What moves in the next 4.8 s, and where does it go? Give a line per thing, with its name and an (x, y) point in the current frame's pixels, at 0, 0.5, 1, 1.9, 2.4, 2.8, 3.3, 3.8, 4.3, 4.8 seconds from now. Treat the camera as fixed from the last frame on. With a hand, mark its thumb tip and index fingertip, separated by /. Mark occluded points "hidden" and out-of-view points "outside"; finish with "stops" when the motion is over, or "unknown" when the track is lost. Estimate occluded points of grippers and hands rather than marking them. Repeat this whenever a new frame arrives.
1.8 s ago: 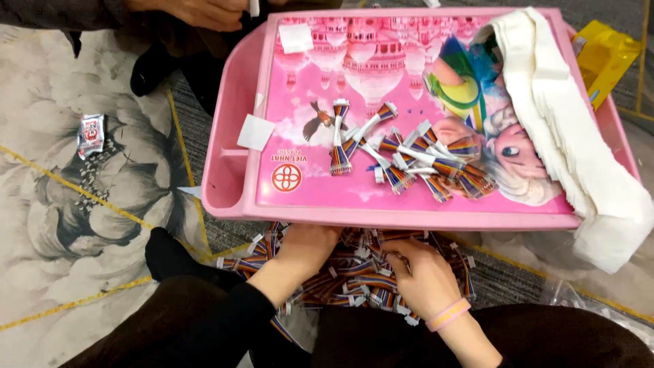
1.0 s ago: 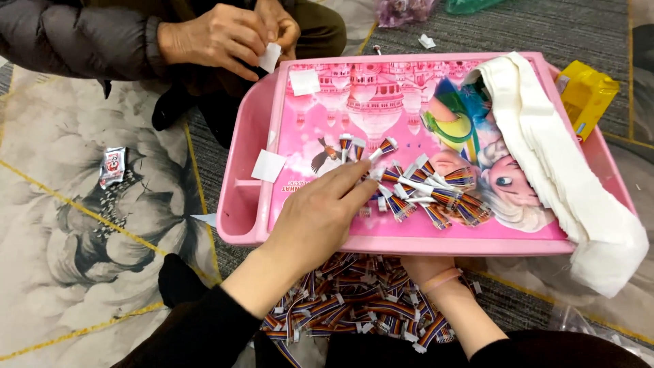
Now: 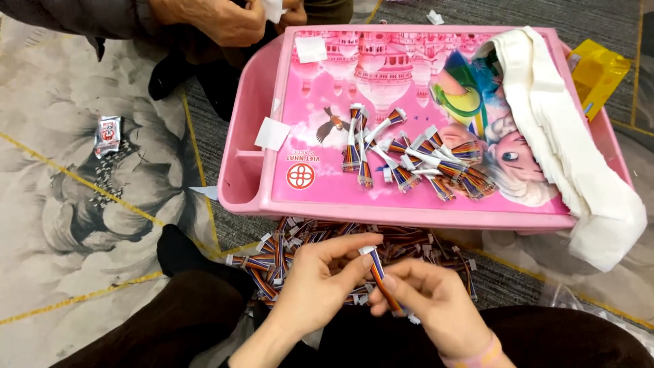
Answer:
multicolored ribbon cable: (381, 278) (382, 288) (387, 278) (400, 259) (387, 256) (390, 269) (366, 289) (384, 298) (370, 296) (368, 280)
white tape square: (272, 134) (272, 134) (268, 135) (389, 274) (382, 271) (390, 266) (382, 277) (385, 287) (377, 284) (383, 273)
left hand: (367, 264)/(377, 242) (378, 289)/(392, 280) (255, 136)/(253, 131) (379, 273)/(375, 278) (391, 274)/(379, 279) (381, 254)/(375, 264) (366, 299)/(375, 299) (362, 301)/(360, 299) (359, 298)/(358, 292) (369, 271)/(381, 264)
right hand: (387, 284)/(374, 279) (394, 303)/(379, 312) (401, 296)/(384, 297) (408, 285)/(395, 269) (401, 296)/(383, 278) (405, 294)/(404, 285) (385, 310)/(390, 306) (387, 311)/(381, 301) (378, 304)/(375, 295) (392, 281)/(376, 284)

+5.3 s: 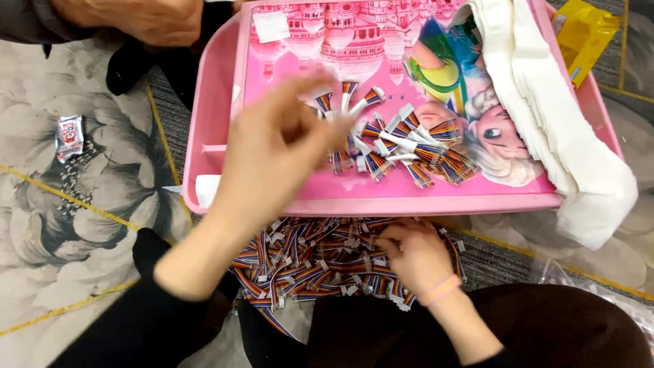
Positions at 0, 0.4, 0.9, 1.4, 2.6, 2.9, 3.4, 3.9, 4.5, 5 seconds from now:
multicolored ribbon cable: hidden (388, 268) (363, 265) (365, 286) (368, 252) (368, 258) (371, 255) (362, 283) (368, 291) (356, 293)
white tape square: (207, 190) (207, 190) (207, 190) (207, 190) (359, 275) (355, 267) (363, 263) (352, 272) (351, 281) (344, 288)
left hand: (346, 134)/(336, 93) (361, 289)/(377, 260) (364, 247)/(358, 266) (363, 289)/(367, 288) (369, 271)/(360, 273) (365, 262)/(356, 268) (349, 251)/(339, 276) (346, 296)/(351, 298) (340, 301)/(337, 298) (339, 301)/(332, 299)
right hand: (385, 243)/(384, 240) (403, 249)/(395, 245) (368, 279)/(357, 298) (378, 301)/(358, 308) (380, 281)/(372, 258) (386, 278)/(371, 259) (386, 278)/(386, 273) (370, 305)/(368, 297) (371, 306)/(374, 294) (365, 309)/(358, 292)

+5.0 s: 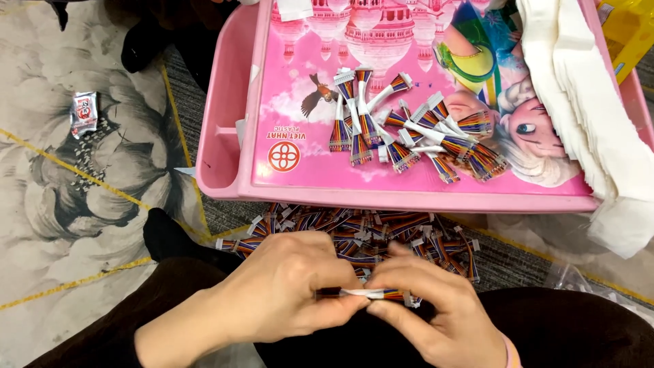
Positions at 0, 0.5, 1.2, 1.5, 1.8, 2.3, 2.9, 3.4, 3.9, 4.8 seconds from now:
multicolored ribbon cable: (368, 293) (366, 290) (375, 273) (335, 91) (320, 75) stops
white tape square: (362, 293) (364, 290) (378, 273) (344, 155) (320, 72) stops
multicolored ribbon cable: hidden hidden hidden hidden hidden (372, 258) (373, 284) (382, 261) (387, 255) (411, 251)
white tape square: hidden hidden hidden hidden hidden hidden (224, 191) (224, 191) (211, 189) (369, 268)
left hand: (351, 303)/(344, 300) (345, 296)/(340, 290) (372, 285)/(389, 267) (361, 83)/(335, 90) (374, 159)/(369, 125) (353, 255)/(359, 254) (367, 290)/(371, 284) (316, 255)/(325, 252) (213, 164)/(225, 160) (354, 269)/(356, 265)
right hand: (377, 311)/(370, 294) (379, 304)/(370, 286) (395, 272)/(380, 287) (395, 246)/(393, 233) (386, 251)/(384, 246) (398, 260)/(396, 246) (383, 296)/(367, 306) (392, 277)/(376, 283) (397, 269)/(383, 267) (420, 271)/(401, 265)

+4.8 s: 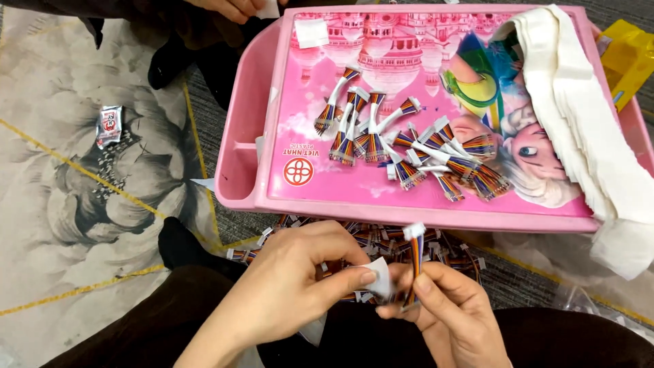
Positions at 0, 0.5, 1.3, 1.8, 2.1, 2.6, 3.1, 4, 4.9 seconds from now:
multicolored ribbon cable: (415, 266) (386, 269) (371, 281) (383, 293) (386, 299) (372, 292) (369, 291) (374, 291) (387, 140)
white tape square: (376, 277) (377, 285) (376, 275) (379, 292) (380, 302) (371, 294) (369, 292) hidden (390, 136)
left hand: (362, 279)/(363, 275) (384, 282)/(377, 287) (361, 303)/(376, 308) (362, 307)/(372, 306) (367, 321)/(356, 315) (354, 306)/(355, 297) (355, 306)/(344, 298) (373, 312)/(378, 310) (376, 248)/(365, 258)
right hand: (424, 285)/(405, 278) (397, 300)/(386, 276) (395, 309)/(396, 301) (389, 318)/(399, 314) (395, 318)/(392, 310) (382, 318)/(382, 298) (385, 311)/(377, 298) (386, 310)/(372, 318) (410, 245)/(413, 232)

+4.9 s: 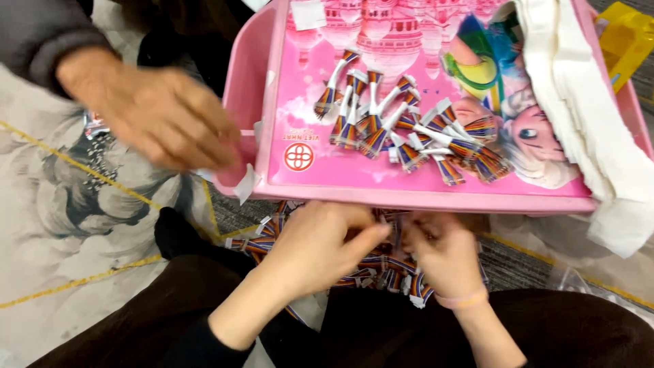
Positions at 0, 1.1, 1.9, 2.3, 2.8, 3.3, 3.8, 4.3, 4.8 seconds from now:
multicolored ribbon cable: hidden (369, 284) (405, 258) (401, 260) (379, 257) (382, 255) (371, 278) (377, 289) (370, 289)
white tape square: (245, 184) (245, 184) (363, 239) (363, 263) (373, 269) (384, 260) (369, 273) (373, 288) (370, 288)
left hand: (377, 235)/(366, 244) (335, 269)/(333, 267) (358, 261)/(355, 246) (354, 263)/(352, 264) (383, 266)/(369, 274) (368, 253)/(363, 264) (360, 288)/(365, 287) (355, 293)/(351, 288) (359, 292)/(357, 279)
right hand: (409, 232)/(412, 218) (378, 291)/(368, 300) (411, 268)/(395, 267) (410, 272)/(393, 263) (393, 284)/(383, 263) (396, 282)/(396, 271) (383, 301)/(392, 294) (382, 303)/(379, 286) (382, 300)/(376, 285)

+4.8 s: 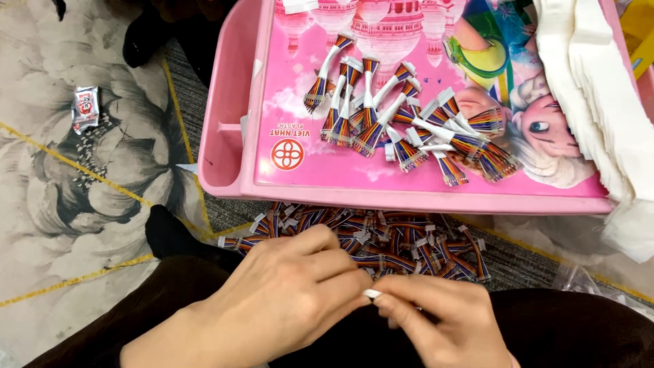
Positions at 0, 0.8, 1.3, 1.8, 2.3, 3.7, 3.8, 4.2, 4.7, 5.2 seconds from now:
multicolored ribbon cable: (372, 294) (375, 100) (370, 92) stops
white tape square: (372, 294) (374, 100) (371, 85) stops
multicolored ribbon cable: hidden hidden (395, 257) (374, 269) (382, 265) (403, 251) (405, 250) (403, 250) (414, 264) (388, 259)
white tape square: hidden hidden hidden hidden (226, 191) (226, 191) (226, 191) (254, 201) (372, 276) (384, 286)
left hand: (359, 301)/(357, 287) (374, 81)/(357, 69) (387, 272)/(402, 221) (379, 242)/(372, 231) (357, 256)/(373, 224) (306, 246)/(314, 238) (268, 219)/(271, 216) (253, 210)/(255, 201) (362, 272)/(364, 231) (390, 281)/(377, 286)
right hand: (385, 306)/(378, 290) (426, 233)/(433, 226) (417, 254)/(406, 230) (378, 279)/(364, 287) (390, 283)/(375, 278) (413, 268)/(396, 263) (417, 266)/(400, 259) (414, 268)/(397, 258) (426, 284)/(405, 278) (396, 294)/(389, 267)

